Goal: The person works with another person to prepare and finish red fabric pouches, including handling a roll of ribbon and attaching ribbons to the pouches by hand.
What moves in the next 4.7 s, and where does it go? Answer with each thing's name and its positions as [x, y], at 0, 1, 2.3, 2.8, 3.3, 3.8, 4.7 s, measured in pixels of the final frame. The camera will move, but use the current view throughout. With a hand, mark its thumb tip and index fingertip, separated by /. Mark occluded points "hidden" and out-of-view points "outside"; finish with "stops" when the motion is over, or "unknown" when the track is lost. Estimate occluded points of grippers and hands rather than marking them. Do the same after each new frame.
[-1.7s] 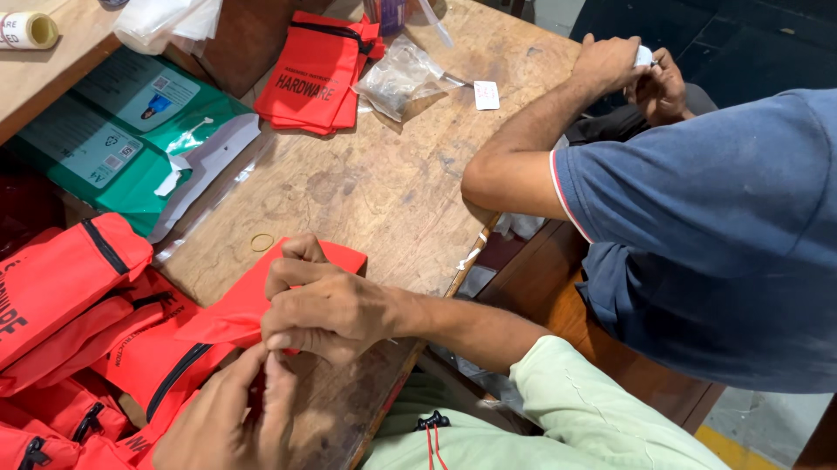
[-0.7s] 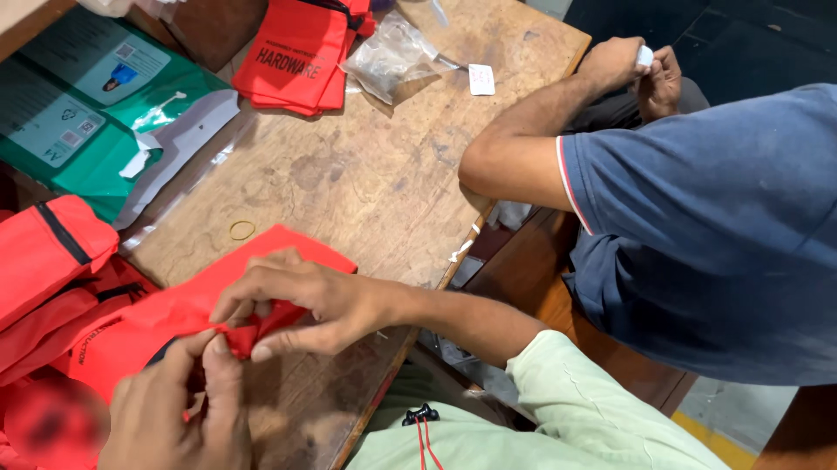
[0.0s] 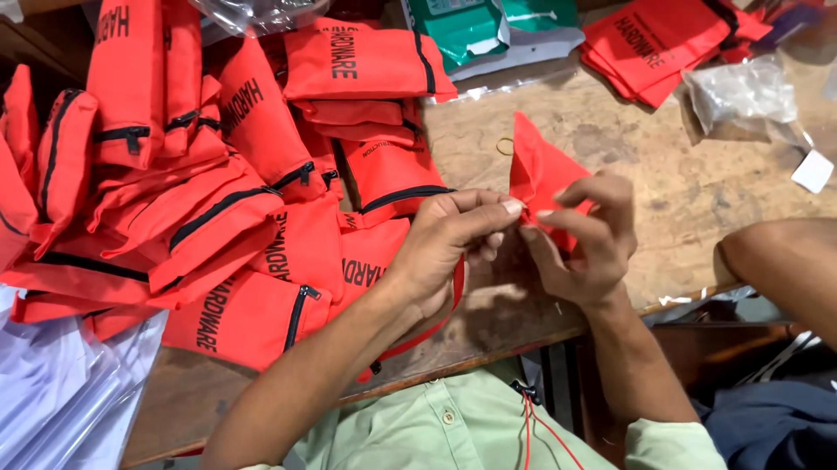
red HARDWARE zip pouch: [547, 176] [528, 161] [571, 183] [581, 190] [575, 198] [558, 187] [528, 190]
long red ribbon: [451, 307] hidden hidden hidden hidden [429, 318] [375, 334]
left hand: [512, 209]/[516, 217] [507, 216]/[511, 195] [500, 221]/[503, 213] [498, 233]/[501, 220] [491, 229]/[492, 219] [493, 216]/[501, 212] [483, 217]/[487, 213]
right hand: [528, 216]/[553, 205] [518, 207]/[527, 206] [525, 230]/[516, 209] [517, 236]/[520, 213] [502, 239]/[513, 223] [517, 219]/[527, 211] [529, 219]/[529, 212]

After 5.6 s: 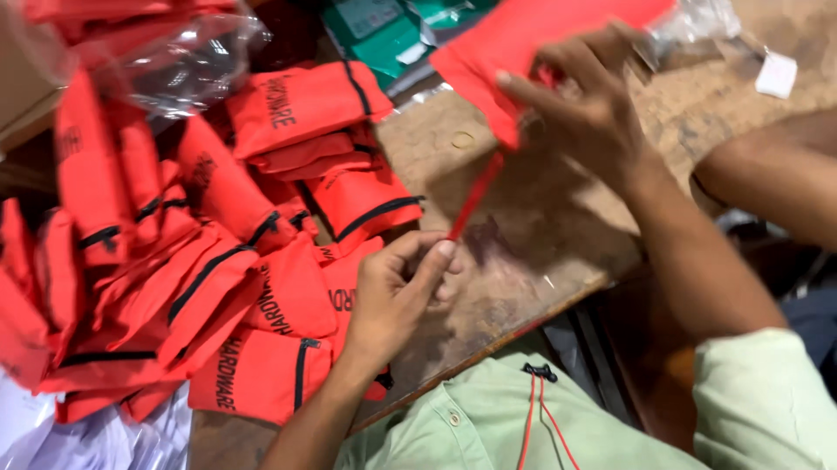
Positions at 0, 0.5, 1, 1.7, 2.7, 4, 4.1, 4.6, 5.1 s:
red HARDWARE zip pouch: [530, 39] [434, 129] stops
long red ribbon: [468, 211] [458, 246] [458, 240] [461, 246] [444, 238] [427, 231] [428, 229] [432, 222] [427, 220]
wooden drawer: hidden hidden hidden hidden hidden [478, 350] [481, 348] [486, 351] [481, 371]
left hand: [449, 249]/[458, 243] [434, 272]/[439, 268] [443, 267]/[448, 263] [440, 281]/[444, 269] [432, 267]/[435, 258] [417, 258]/[425, 255] [417, 257]/[424, 253] [420, 252]/[427, 250] [414, 248]/[420, 249]
right hand: [517, 119]/[500, 90] [597, 359]/[575, 353] [603, 288]/[580, 272] [492, 348]/[481, 338] [377, 402]/[359, 386] outside outside [510, 387]/[504, 346] [553, 330]/[564, 317]

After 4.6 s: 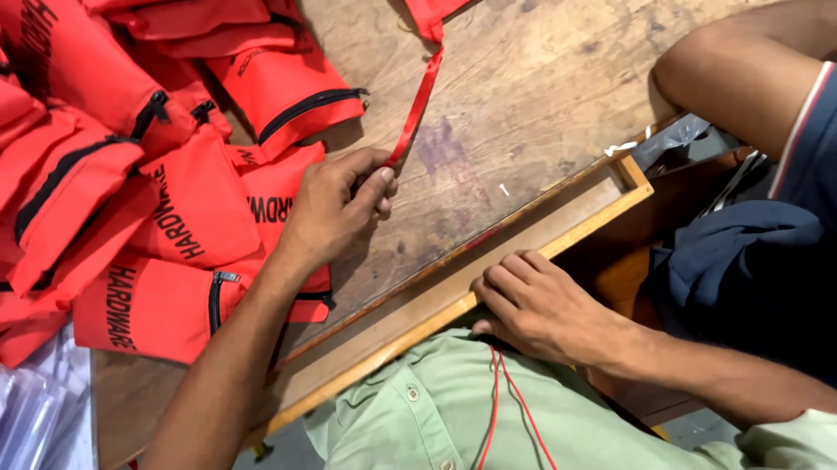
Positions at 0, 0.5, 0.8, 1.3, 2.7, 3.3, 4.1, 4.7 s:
long red ribbon: [405, 137] [399, 133] [395, 136] [393, 137] [394, 134] [389, 139] [417, 156] [413, 170]
wooden drawer: [458, 290] [448, 308] [448, 308] [448, 308] [448, 308] hidden hidden hidden
flat metal blade with taped handle: hidden hidden hidden hidden [561, 334] [497, 254] [481, 154] [440, 181]
left hand: [389, 174]/[397, 173] [381, 170]/[389, 170] [377, 172]/[385, 169] [373, 176]/[383, 171] [375, 178]/[386, 172] [379, 182]/[387, 175] [407, 203]/[390, 149] [400, 209]/[374, 143]
right hand: [483, 330]/[480, 288] [535, 271]/[548, 258] [532, 218]/[550, 206] [515, 242]/[540, 206] [584, 304]/[567, 295] [520, 241]/[517, 234] [504, 193]/[488, 154] [464, 192]/[458, 179]

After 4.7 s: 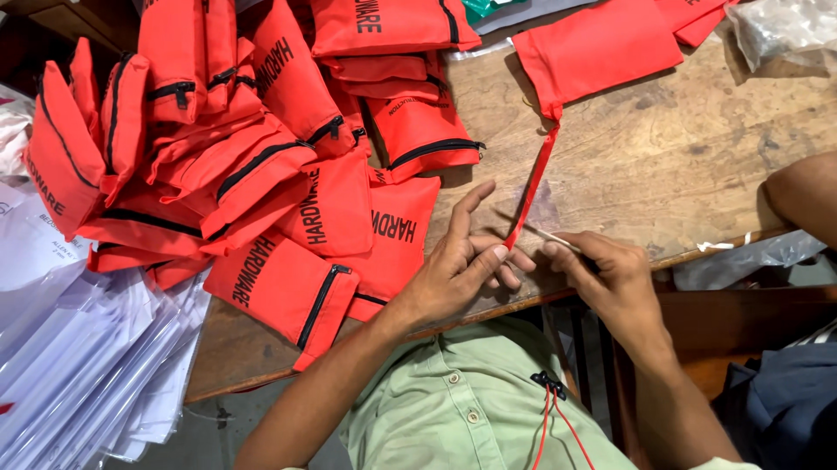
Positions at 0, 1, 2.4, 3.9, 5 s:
red HARDWARE zip pouch: [596, 52] [596, 52] [596, 52] [596, 52] outside
long red ribbon: [521, 219] [504, 234] [506, 222] [493, 265] [459, 244]
flat metal blade with taped handle: [543, 235] [536, 249] [523, 231] [599, 184] [599, 184]
left hand: [501, 248]/[492, 188] [516, 270]/[530, 207] [506, 239]/[510, 231] [511, 265]/[509, 233] [487, 238]/[485, 253]
right hand: [556, 250]/[552, 238] [553, 263]/[543, 251] [550, 238]/[536, 243] [559, 141]/[559, 99] outside

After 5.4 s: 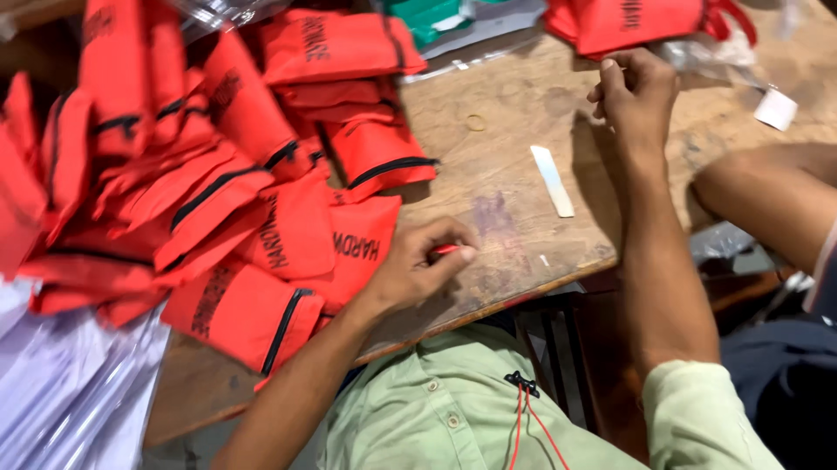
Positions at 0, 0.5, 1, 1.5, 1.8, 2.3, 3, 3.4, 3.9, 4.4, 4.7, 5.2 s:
red HARDWARE zip pouch: [337, 46] [342, 49] [478, 167] [478, 164] [471, 166] [471, 166] [477, 174] [483, 163] [472, 160] [476, 163] stops
long red ribbon: [445, 249] [461, 262] [475, 259] [490, 256] [499, 254] [482, 262] [443, 315] [444, 304] [462, 308] [468, 317] [472, 318] [478, 318]
left hand: [469, 247]/[469, 241] [487, 268]/[482, 262] [483, 250]/[482, 247] [461, 227]/[475, 222] [482, 246]/[481, 199] [464, 245]/[451, 203] [457, 239]/[459, 225] [481, 245]/[488, 241] [476, 245]/[489, 229] [480, 238]/[489, 234] [484, 246]/[488, 236] [482, 246]/[487, 237]
right hand: [604, 65]/[599, 70] [432, 53]/[430, 39] [504, 212]/[504, 199] [518, 213]/[513, 197] [500, 266]/[489, 245] [498, 250]/[495, 248] [530, 237]/[518, 238] [524, 218]/[509, 219] [537, 240]/[525, 225] [537, 244]/[527, 235] [535, 250]/[523, 244] [532, 253]/[519, 249]

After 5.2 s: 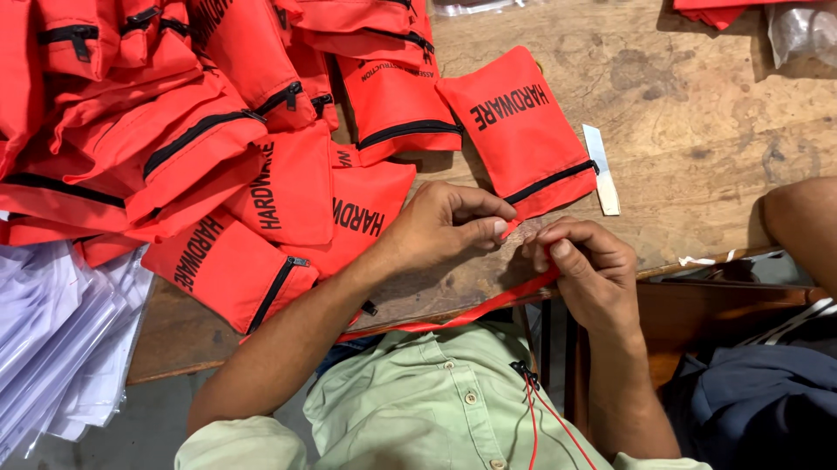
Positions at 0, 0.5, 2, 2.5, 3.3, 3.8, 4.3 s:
long red ribbon: [484, 308] [474, 316] [473, 341] [471, 340] [459, 331] [455, 319] [457, 319]
left hand: [503, 227]/[511, 217] [500, 217]/[503, 210] [510, 217]/[500, 209] [506, 223]/[496, 212] [488, 202]/[498, 193] [493, 208]/[503, 201] [489, 204]/[503, 200]
right hand: [560, 246]/[545, 240] [554, 246]/[541, 241] [526, 245]/[546, 228] [523, 243]/[542, 226] [509, 235]/[530, 222] [510, 253]/[522, 236] [514, 251]/[520, 239]

